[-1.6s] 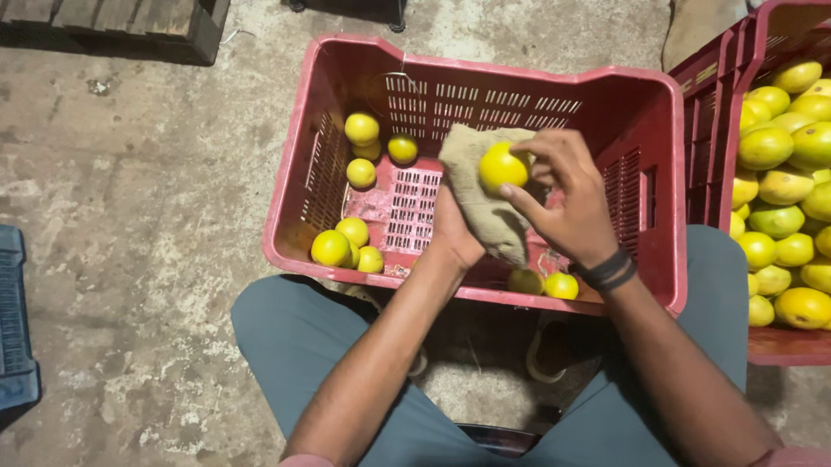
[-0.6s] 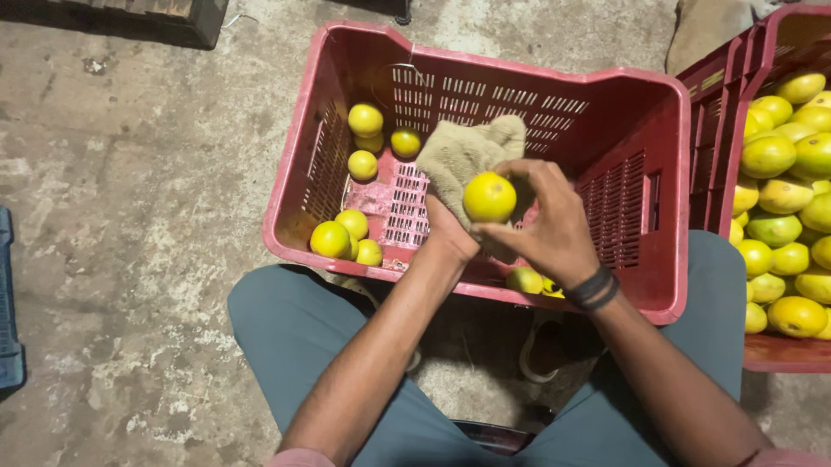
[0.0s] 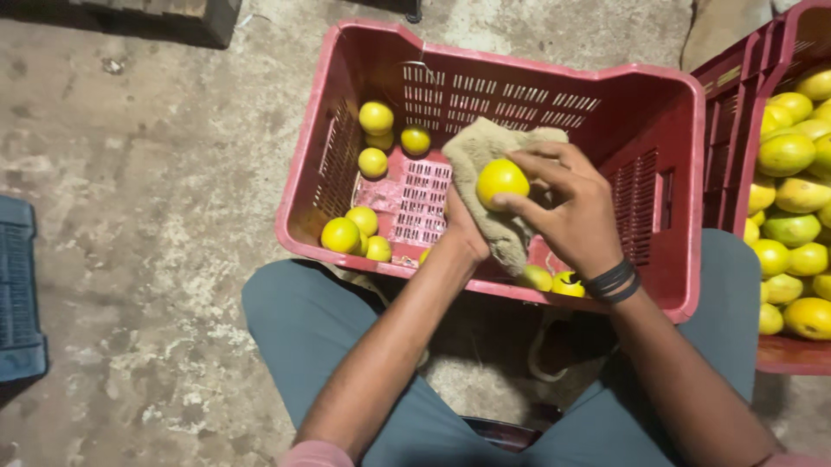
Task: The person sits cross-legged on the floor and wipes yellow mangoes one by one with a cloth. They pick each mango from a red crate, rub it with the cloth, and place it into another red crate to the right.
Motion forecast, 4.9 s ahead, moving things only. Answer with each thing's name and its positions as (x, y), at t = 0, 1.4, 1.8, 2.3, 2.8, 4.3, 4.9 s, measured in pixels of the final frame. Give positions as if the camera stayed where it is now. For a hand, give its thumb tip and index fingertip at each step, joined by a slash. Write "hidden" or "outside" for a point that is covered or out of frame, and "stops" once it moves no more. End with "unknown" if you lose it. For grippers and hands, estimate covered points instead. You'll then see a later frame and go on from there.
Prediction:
beige wiping cloth: (491, 175) (460, 175) (466, 199) (459, 181) (463, 177) (476, 182) (472, 172)
yellow mango: (503, 184) (474, 182) (470, 165) (487, 197) (479, 190) (494, 173) (489, 189)
left hand: (464, 151)/(511, 150) (449, 145)/(497, 147) (449, 151)/(492, 151) (433, 146)/(466, 140) (444, 160)/(485, 156) (453, 155)/(495, 149) (447, 153)/(492, 149)
right hand: (498, 206)/(509, 157) (492, 182)/(491, 151) (474, 188)/(479, 143) (494, 171)/(504, 167) (477, 215)/(488, 164) (496, 191)/(508, 147) (483, 209)/(499, 157)

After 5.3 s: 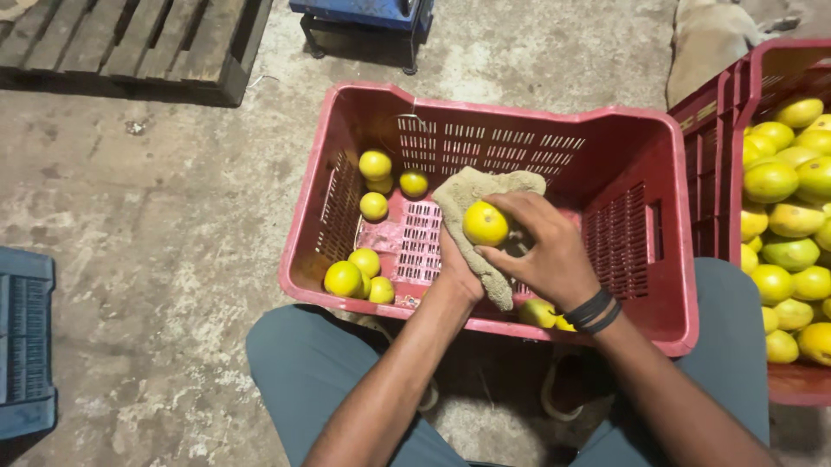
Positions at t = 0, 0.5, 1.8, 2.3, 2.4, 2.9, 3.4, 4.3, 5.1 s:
beige wiping cloth: (478, 218) (475, 223) (493, 217) (473, 208) (469, 211) (469, 211) (468, 209) (466, 212) (444, 209)
yellow mango: (486, 223) (496, 214) (515, 183) (496, 213) (488, 207) (493, 214) (489, 221) (499, 230) hidden
left hand: (455, 195)/(496, 189) (454, 198)/(491, 186) (470, 198)/(511, 191) (453, 190)/(495, 179) (447, 194)/(489, 180) (448, 192)/(488, 182) (450, 192)/(491, 185) (446, 192)/(477, 178) (413, 194)/(432, 188)
right hand: (481, 251)/(491, 199) (496, 227)/(508, 188) (504, 207)/(522, 163) (496, 211)/(509, 175) (485, 233)/(490, 184) (498, 223)/(503, 190) (497, 212)/(496, 205) (486, 247)/(489, 206) outside/(787, 143)

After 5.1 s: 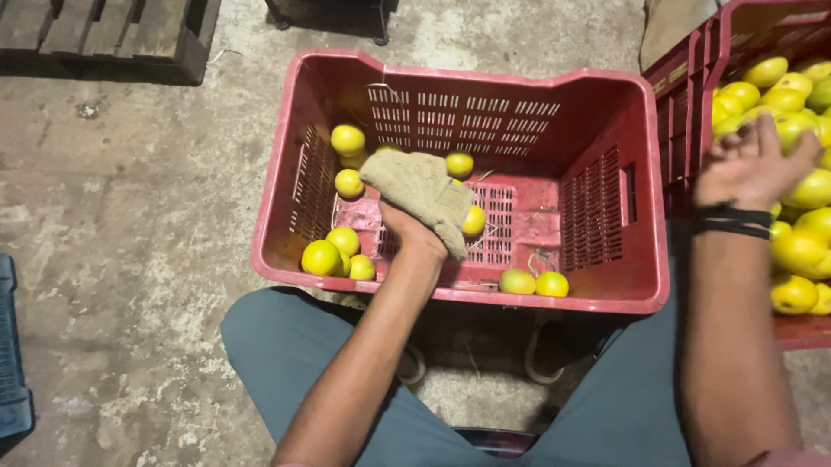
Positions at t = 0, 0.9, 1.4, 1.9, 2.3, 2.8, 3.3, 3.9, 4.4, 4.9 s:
beige wiping cloth: (421, 192) (418, 195) (443, 197) (446, 195) (451, 195) (448, 197) (458, 196) (453, 199) (464, 198) (459, 186)
yellow mango: (471, 221) (484, 231) (498, 172) (474, 237) (492, 178) (476, 221) (484, 226) (481, 224) (488, 207) (494, 204)
left hand: (387, 178)/(406, 171) (381, 185)/(400, 175) (402, 197)/(436, 170) (419, 183)/(451, 166) (420, 187)/(461, 165) (425, 183)/(476, 178) (439, 198)/(473, 180) (429, 202)/(468, 177) (445, 188)/(482, 169) (441, 180)/(476, 165)
right hand: (816, 131)/(763, 113) (478, 247)/(480, 208) (494, 208)/(505, 154) (472, 234)/(462, 225) (479, 207)/(491, 160) (487, 209)/(479, 184) (483, 238)/(477, 205) (482, 251)/(468, 202) (490, 228)/(492, 178) (503, 205)/(507, 177)

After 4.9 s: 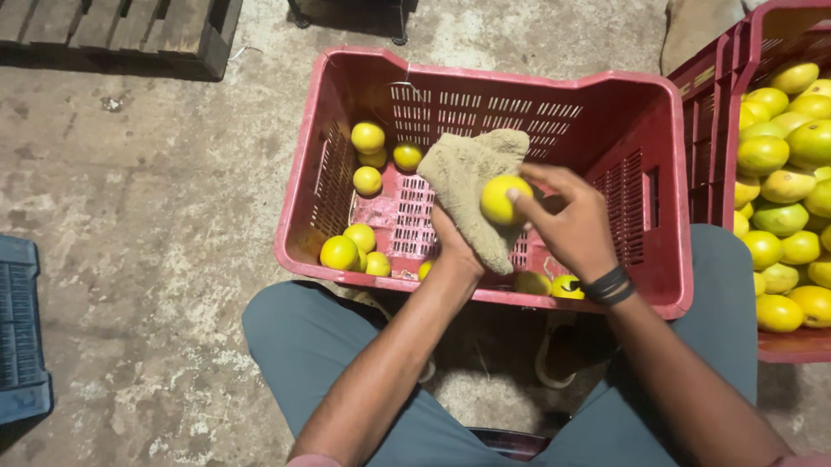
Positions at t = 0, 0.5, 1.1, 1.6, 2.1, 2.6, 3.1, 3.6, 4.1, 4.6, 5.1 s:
yellow mango: (506, 198) (507, 215) (501, 217) (496, 219) (499, 186) (498, 201) (496, 217) (501, 223) (499, 206) (516, 185) (510, 203)
left hand: (452, 175)/(488, 161) (453, 178)/(486, 166) (454, 180)/(494, 172) (444, 186)/(472, 167) (445, 180)/(478, 160) (446, 177)/(485, 163) (439, 176)/(473, 158) (448, 180)/(479, 163) (448, 180)/(482, 163) (469, 182)/(504, 167) (455, 188)/(488, 168)
right hand: (515, 200)/(519, 172) (496, 223)/(495, 184) (502, 210)/(498, 185) (492, 233)/(490, 195) (493, 206)/(507, 161) (500, 211)/(518, 166) (488, 227)/(493, 188) (487, 233)/(496, 199) (490, 229)/(501, 183) (512, 211)/(528, 161) (512, 200)/(526, 166)

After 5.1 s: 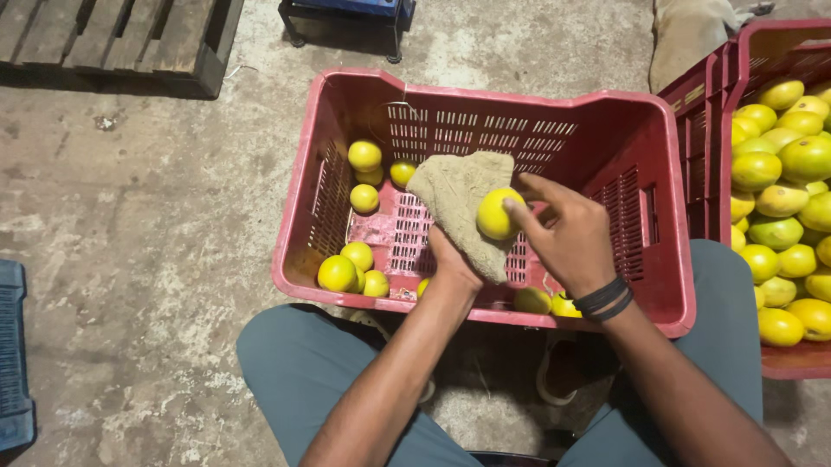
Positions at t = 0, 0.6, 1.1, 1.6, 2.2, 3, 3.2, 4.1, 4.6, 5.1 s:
beige wiping cloth: (464, 200) (466, 216) (482, 221) (473, 241) (452, 228) (456, 203) (460, 202) (468, 211) (444, 205) (446, 205)
yellow mango: (501, 214) (667, 181) hidden hidden hidden hidden hidden hidden hidden hidden
yellow mango: (365, 156) (365, 156) (365, 156) (362, 162) (430, 138) (472, 241) (469, 244) (467, 214) (466, 236) (465, 231)
left hand: (448, 200)/(480, 181) (442, 201)/(467, 183) (453, 207)/(479, 191) (451, 228)/(475, 214) (425, 208)/(458, 194) (429, 200)/(471, 184) (437, 199)/(475, 184) (446, 192)/(486, 185) (420, 193)/(460, 175) (418, 201)/(453, 187)
right hand: (503, 211)/(516, 178) (647, 204)/(663, 175) unknown

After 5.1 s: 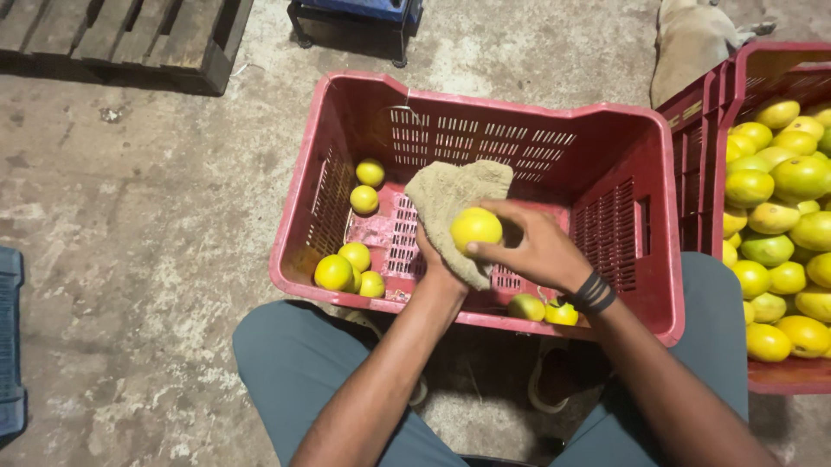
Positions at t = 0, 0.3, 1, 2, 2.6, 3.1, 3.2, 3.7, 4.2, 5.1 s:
beige wiping cloth: (454, 205) (454, 201) (460, 210) (465, 198) (456, 202) (456, 197) (454, 197) (472, 191) (461, 199) (466, 193)
yellow mango: (476, 231) (476, 214) (486, 198) (490, 228) (487, 215) (484, 222) (485, 209) (484, 224) stops
left hand: (428, 201)/(462, 188) (432, 192)/(471, 181) (433, 188)/(476, 172) (436, 194)/(474, 179) (434, 188)/(473, 169) (434, 188)/(481, 176) (433, 185)/(479, 174) (447, 187)/(482, 172) (436, 194)/(469, 176) (443, 189)/(489, 177)
right hand: (472, 249)/(477, 206) (484, 235)/(490, 195) (490, 222)/(504, 173) (477, 238)/(486, 204) (492, 235)/(496, 182) (508, 202)/(504, 212) (505, 212)/(501, 186) (494, 208)/(506, 233) (491, 251)/(488, 205) (502, 215)/(515, 234)

